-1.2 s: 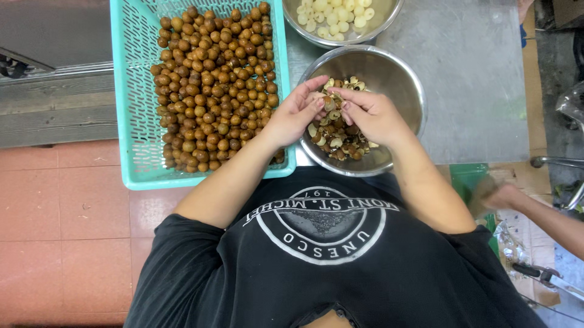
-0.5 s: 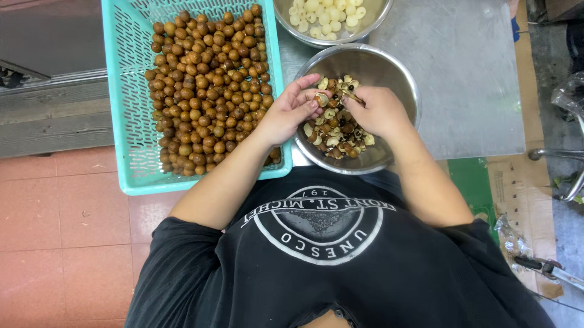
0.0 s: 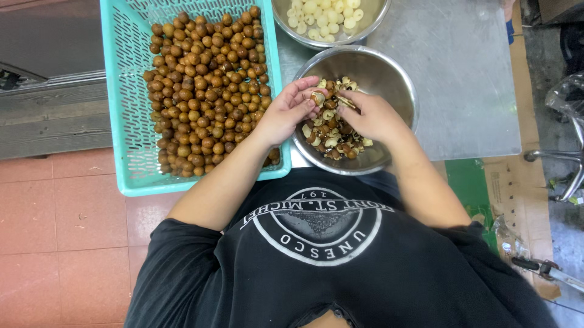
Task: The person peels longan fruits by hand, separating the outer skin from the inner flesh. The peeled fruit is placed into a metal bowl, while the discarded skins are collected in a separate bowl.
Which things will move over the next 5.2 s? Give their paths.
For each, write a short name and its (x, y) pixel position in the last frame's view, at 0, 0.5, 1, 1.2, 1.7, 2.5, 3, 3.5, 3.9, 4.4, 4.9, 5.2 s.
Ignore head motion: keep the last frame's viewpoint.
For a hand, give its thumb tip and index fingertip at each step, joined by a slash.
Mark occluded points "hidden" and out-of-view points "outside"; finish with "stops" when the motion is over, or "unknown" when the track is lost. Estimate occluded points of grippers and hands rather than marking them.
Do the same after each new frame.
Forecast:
longan fruit: (318, 97) (314, 87) (309, 84) (310, 86) (312, 93) (311, 96) (313, 100) (317, 105) (317, 93) (319, 92) (324, 101) (338, 109)
thin wooden-handled pitting tool: (348, 102) (329, 100) (324, 95) (322, 94) (390, 126) (397, 118) (324, 109) (332, 108) (334, 96) (330, 89) (337, 100) (346, 108)
left hand: (312, 101)/(317, 79) (305, 92)/(312, 76) (306, 95)/(306, 75) (308, 97)/(304, 80) (306, 89)/(311, 91) (307, 86)/(312, 93) (314, 97)/(308, 112) (312, 87)/(315, 108) (317, 104)/(323, 80) (312, 103)/(320, 88) (322, 109)/(326, 94) (335, 113)/(335, 102)
right hand: (344, 112)/(341, 94) (333, 109)/(329, 100) (326, 101)/(323, 92) (323, 98)/(319, 90) (324, 104)/(325, 100) (326, 104)/(330, 101) (327, 113)/(329, 116) (334, 108)/(327, 118) (326, 102)/(323, 91) (328, 92)/(331, 88) (330, 109)/(331, 95) (340, 110)/(341, 106)

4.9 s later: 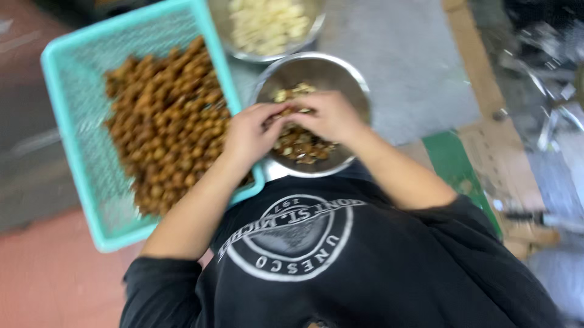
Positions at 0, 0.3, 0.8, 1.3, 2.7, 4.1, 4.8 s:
longan fruit: (284, 112) (299, 116) (279, 109) (274, 120) (271, 119) (280, 104) (271, 97)
thin wooden-handled pitting tool: (297, 108) (308, 114) (301, 112) (294, 111) (286, 118) (299, 104) (296, 97)
left hand: (284, 120)/(285, 105) (297, 122)/(295, 111) (276, 117)/(278, 105) (270, 117)/(275, 114) (284, 131)/(277, 94) (281, 110)/(284, 106) (268, 102)/(270, 84)
right hand: (292, 118)/(291, 105) (303, 117)/(304, 113) (294, 117)/(297, 120) (292, 123)/(292, 121) (287, 126)/(288, 122) (295, 109)/(301, 104) (290, 111)/(291, 105)

